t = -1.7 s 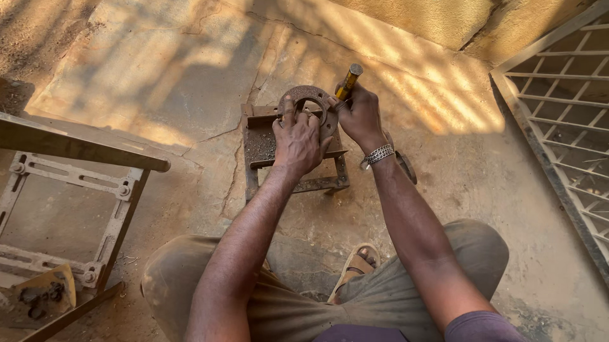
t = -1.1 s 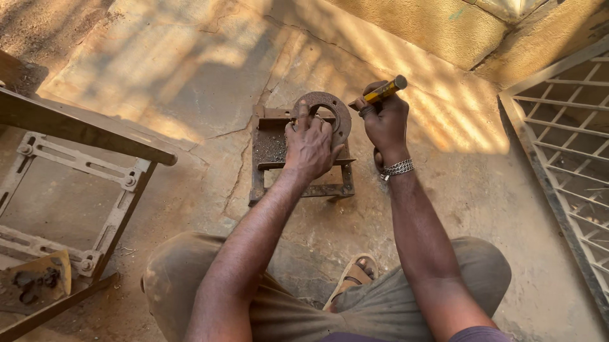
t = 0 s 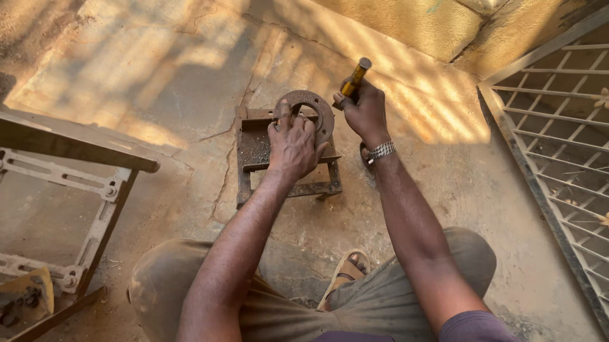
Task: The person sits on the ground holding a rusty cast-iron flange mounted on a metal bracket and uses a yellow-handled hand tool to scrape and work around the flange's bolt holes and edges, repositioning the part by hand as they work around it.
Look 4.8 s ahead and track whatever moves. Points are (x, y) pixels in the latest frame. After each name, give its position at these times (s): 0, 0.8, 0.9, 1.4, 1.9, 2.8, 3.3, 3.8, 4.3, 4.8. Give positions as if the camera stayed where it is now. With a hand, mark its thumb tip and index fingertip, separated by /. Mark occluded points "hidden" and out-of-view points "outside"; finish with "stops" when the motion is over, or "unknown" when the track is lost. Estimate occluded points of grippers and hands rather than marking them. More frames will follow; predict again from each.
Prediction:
yellow-handled chisel: (352, 82) (353, 89) (339, 86) (344, 86) (347, 83) (351, 87) (350, 88) (354, 89) (361, 87) (345, 82)
right hand: (338, 95)/(345, 89) (328, 98)/(335, 93) (326, 103)/(335, 99) (332, 104)/(339, 96) (335, 99)/(341, 95) (338, 102)/(343, 95) (337, 104)/(342, 98) (336, 100)/(342, 94) (338, 96)/(343, 91) (323, 95)/(330, 90)

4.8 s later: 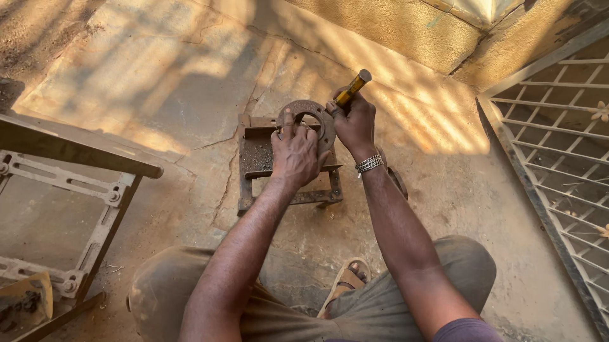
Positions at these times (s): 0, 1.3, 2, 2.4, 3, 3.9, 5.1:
yellow-handled chisel: (347, 93) (381, 145) (360, 127) (362, 108) (378, 108) (355, 106) (341, 88)
left hand: (325, 153)/(305, 143) (290, 108)/(283, 104) (273, 95)/(273, 109) (298, 126)/(281, 125) (313, 141)/(283, 99) (334, 153)/(302, 104) (334, 154)/(294, 103)
right hand: (326, 106)/(333, 100) (380, 132)/(365, 129) (364, 113)/(348, 119) (365, 99)/(352, 103) (389, 97)/(365, 101) (345, 107)/(352, 102) (332, 89)/(339, 82)

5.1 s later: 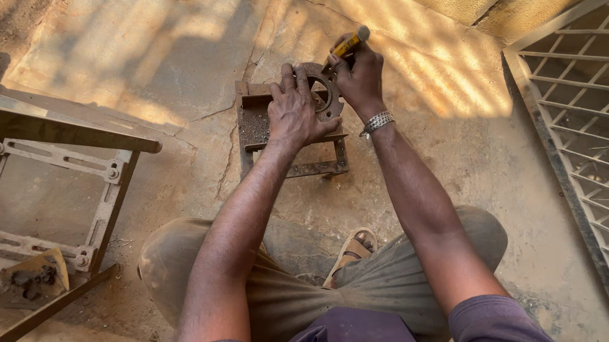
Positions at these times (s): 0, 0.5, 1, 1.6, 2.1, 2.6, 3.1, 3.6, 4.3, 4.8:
yellow-handled chisel: (344, 48) (341, 40) (338, 40) (353, 26) (349, 38) (354, 36) (356, 44) (358, 45) (351, 44) (351, 53)
right hand: (334, 49)/(342, 40) (331, 44)/(339, 34) (329, 44)/(337, 32) (335, 35)/(342, 22) (330, 48)/(336, 35) (333, 46)/(339, 31) (335, 53)/(341, 38) (336, 52)/(343, 36) (333, 52)/(340, 37) (334, 56)/(341, 51)

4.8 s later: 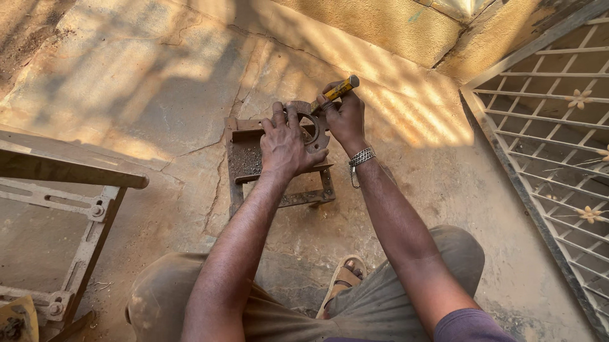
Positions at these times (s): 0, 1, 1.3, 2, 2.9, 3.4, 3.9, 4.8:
yellow-handled chisel: (335, 92) (329, 89) (332, 88) (325, 90) (339, 85) (330, 79) (329, 74) (340, 80)
right hand: (320, 95)/(327, 91) (316, 91)/(324, 86) (317, 92)/(324, 87) (314, 94)/(319, 88) (321, 85)/(329, 80) (317, 82)/(326, 77) stops

